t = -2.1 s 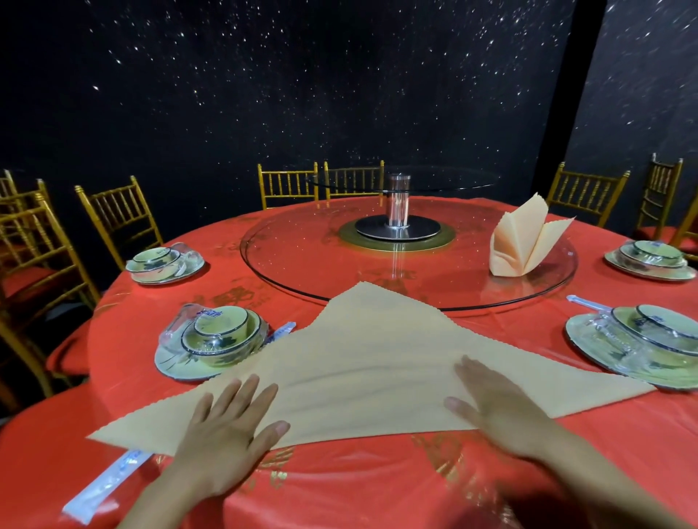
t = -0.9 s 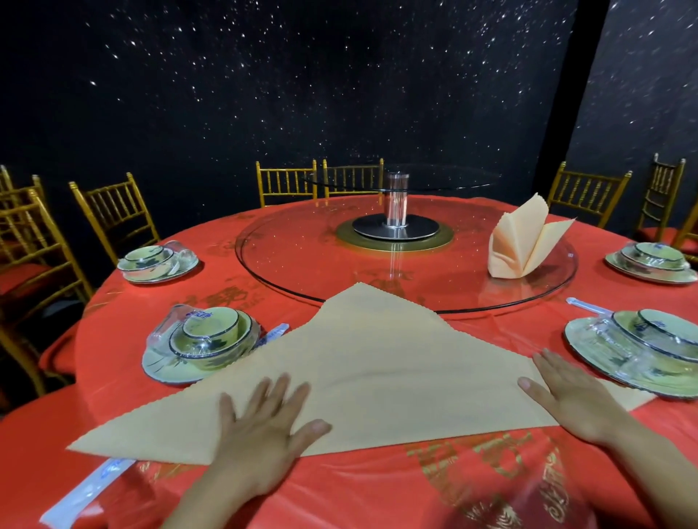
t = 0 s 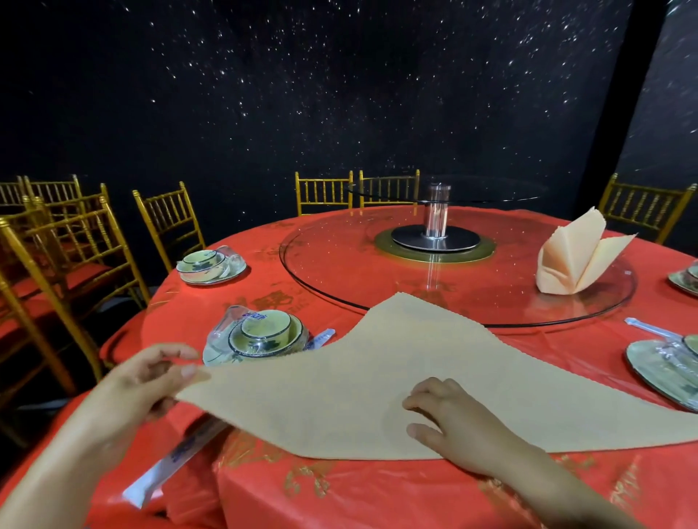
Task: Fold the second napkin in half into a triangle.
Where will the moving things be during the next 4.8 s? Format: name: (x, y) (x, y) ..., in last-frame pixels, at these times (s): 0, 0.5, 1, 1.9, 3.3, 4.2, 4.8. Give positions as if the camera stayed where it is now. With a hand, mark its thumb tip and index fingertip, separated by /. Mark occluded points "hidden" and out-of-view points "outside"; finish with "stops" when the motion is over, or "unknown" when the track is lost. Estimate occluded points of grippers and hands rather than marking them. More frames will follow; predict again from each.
peach cloth napkin: (398, 382) (437, 380) (410, 359) (412, 335) (420, 419) (447, 412) (415, 414)
left hand: (199, 370)/(203, 358) (365, 293)/(364, 282) (369, 290)/(369, 286) (397, 274)/(397, 270) (340, 359)/(332, 371) (360, 388)/(355, 407) (356, 399)/(364, 360)
right hand: (400, 416)/(394, 391) (350, 334)/(344, 341) (400, 287)/(402, 300) (410, 269)/(413, 269) (395, 344)/(389, 341) (356, 390)/(364, 365) (352, 337)/(357, 314)

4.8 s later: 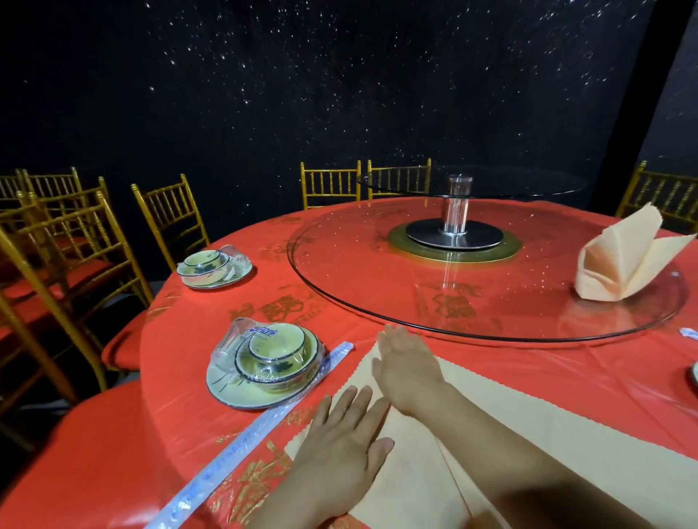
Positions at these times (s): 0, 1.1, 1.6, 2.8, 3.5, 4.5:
peach cloth napkin: (453, 453) (489, 463) (508, 481) (487, 466) (503, 475) (426, 435)
left hand: (389, 445)/(390, 385) (411, 467)/(389, 395) (407, 476)/(390, 395) (422, 487)/(401, 404) (435, 493)/(404, 411) (408, 374)/(400, 363)
right hand: (373, 355)/(378, 327) (390, 512)/(418, 489) outside/(380, 417) outside outside (410, 340)/(409, 338)

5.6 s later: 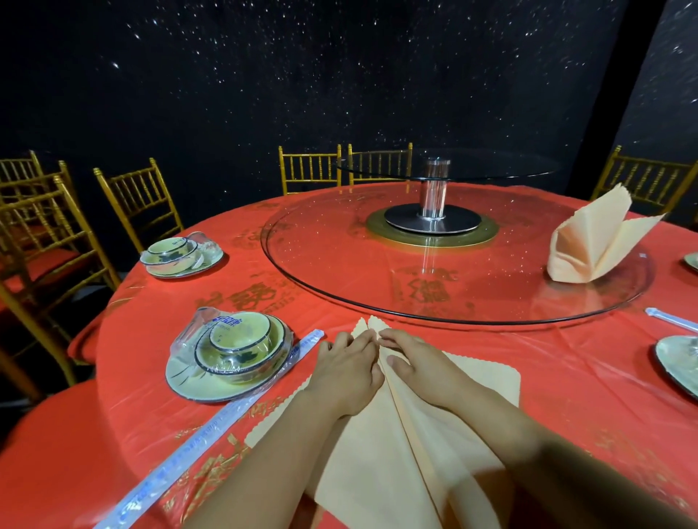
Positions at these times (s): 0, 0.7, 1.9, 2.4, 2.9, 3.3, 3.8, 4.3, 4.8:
peach cloth napkin: (398, 425) (398, 429) (405, 428) (407, 455) (403, 442) (398, 422) (394, 412) (395, 412) (396, 405)
left hand: (381, 359)/(377, 338) (375, 361)/(374, 346) (407, 374)/(377, 359) (404, 374)/(378, 354) (397, 366)/(380, 352) (362, 327)/(358, 338) (364, 331)/(360, 331) (369, 323)/(361, 326) (374, 303)/(368, 304)
right hand: (389, 355)/(375, 328) (381, 357)/(379, 342) (359, 516)/(387, 478) (390, 452)/(390, 374) (397, 355)/(391, 340) (377, 348)/(372, 330) (388, 348)/(375, 334) (384, 343)/(373, 315) (388, 322)/(382, 313)

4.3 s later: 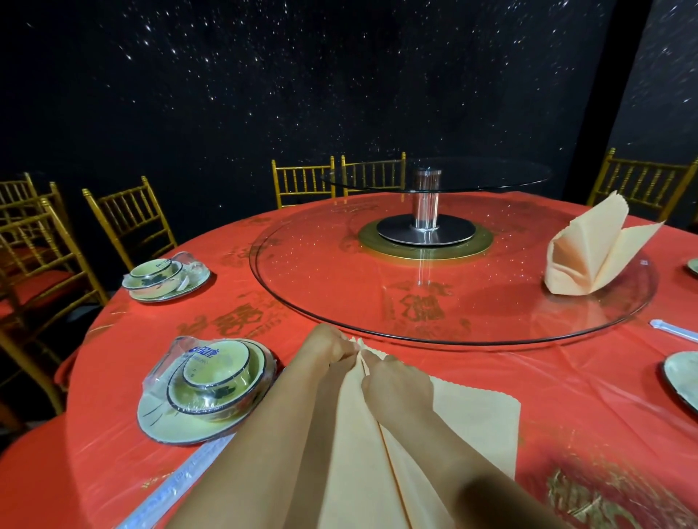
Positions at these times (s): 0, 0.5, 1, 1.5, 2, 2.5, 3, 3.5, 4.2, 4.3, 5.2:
peach cloth napkin: (387, 445) (386, 439) (380, 412) (493, 331) (580, 377) (491, 458) (458, 424) (468, 426) (454, 430) (451, 433) (463, 447)
left hand: (358, 346)/(348, 350) (362, 326)/(354, 328) (380, 241)/(381, 242) (434, 20)/(461, 60) (343, 336)/(276, 169) (463, 487)/(444, 443) outside/(489, 511) (481, 490)/(470, 454) (400, 427)/(369, 380) (393, 426)/(354, 377) (335, 444)/(345, 440)
right hand: (373, 368)/(361, 338) (375, 348)/(370, 337) (387, 251)/(375, 257) (430, 88)/(472, 110) outside/(634, 72) (466, 302)/(474, 319) (449, 300)/(459, 312) (457, 491)/(418, 406) (442, 474)/(452, 457) (443, 480)/(440, 418) (576, 525)/(551, 510)

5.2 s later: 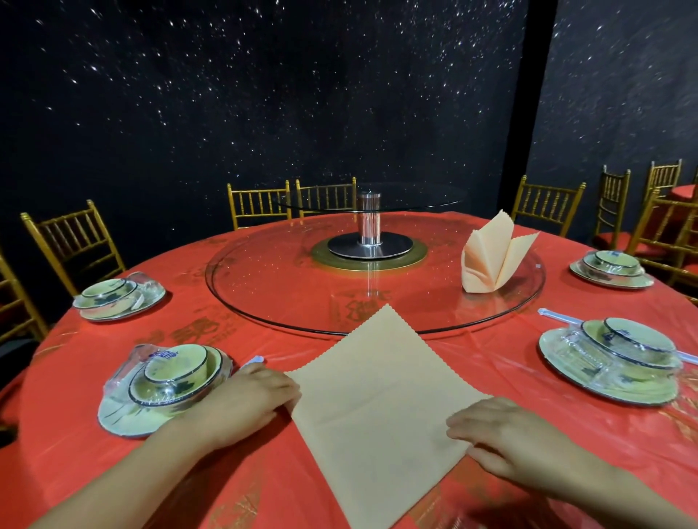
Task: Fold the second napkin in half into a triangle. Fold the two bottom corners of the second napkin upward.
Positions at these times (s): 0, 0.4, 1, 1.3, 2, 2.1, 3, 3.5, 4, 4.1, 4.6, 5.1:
peach cloth napkin: (384, 406) (387, 403) (388, 402) (397, 403) (389, 404) (390, 404) (397, 402) (388, 401) (375, 404) (375, 404) (367, 403) (367, 400)
left hand: (283, 417)/(293, 415) (288, 417)/(301, 423) (303, 396)/(300, 392) (394, 383)/(386, 375) (400, 397)/(398, 363) (399, 400)/(397, 369) (417, 419)/(415, 378) (417, 420)/(425, 387) (399, 374)/(408, 371) (399, 379)/(407, 372) (380, 388)/(400, 377) (357, 455)/(385, 445)
right hand: (459, 447)/(446, 443) (468, 418)/(451, 419) (459, 384)/(452, 375) (453, 386)/(448, 381) (392, 387)/(384, 355) (399, 400)/(391, 357) (463, 404)/(495, 405) (451, 404)/(443, 391) (405, 473)/(386, 427) (400, 461)/(381, 431) (386, 429)/(365, 410) (409, 418)/(397, 364)

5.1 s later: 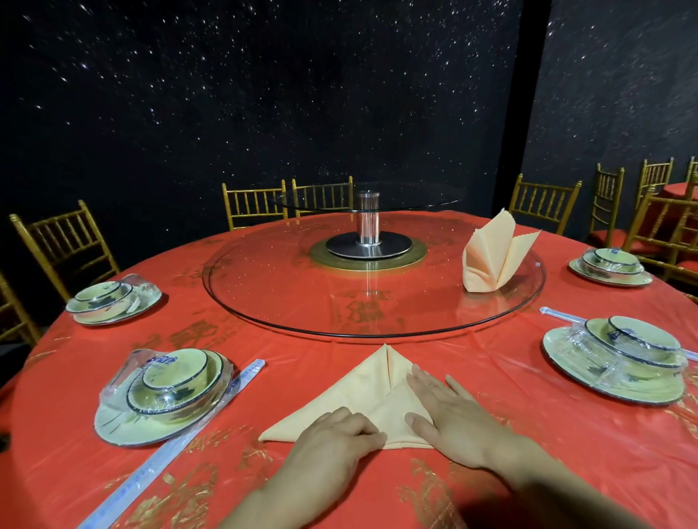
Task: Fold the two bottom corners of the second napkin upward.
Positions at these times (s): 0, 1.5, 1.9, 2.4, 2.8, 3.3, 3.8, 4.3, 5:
peach cloth napkin: (373, 404) (372, 404) (392, 400) (393, 403) (397, 404) (393, 400) (395, 397) (393, 393) (400, 398)
left hand: (364, 461)/(392, 450) (338, 393)/(319, 396) (390, 399)/(386, 402) (381, 415)/(387, 397) (382, 421)/(395, 412) (371, 404)/(384, 391) (390, 403)/(393, 393) (417, 418)/(414, 418) (426, 435)/(406, 431)
right hand: (418, 423)/(402, 366) (384, 477)/(348, 429) (393, 440)/(393, 405) (402, 420)/(402, 405) (413, 404)/(391, 384) (409, 404)/(399, 387) (423, 407)/(421, 407) (422, 397)/(414, 398) (413, 387)/(409, 390)

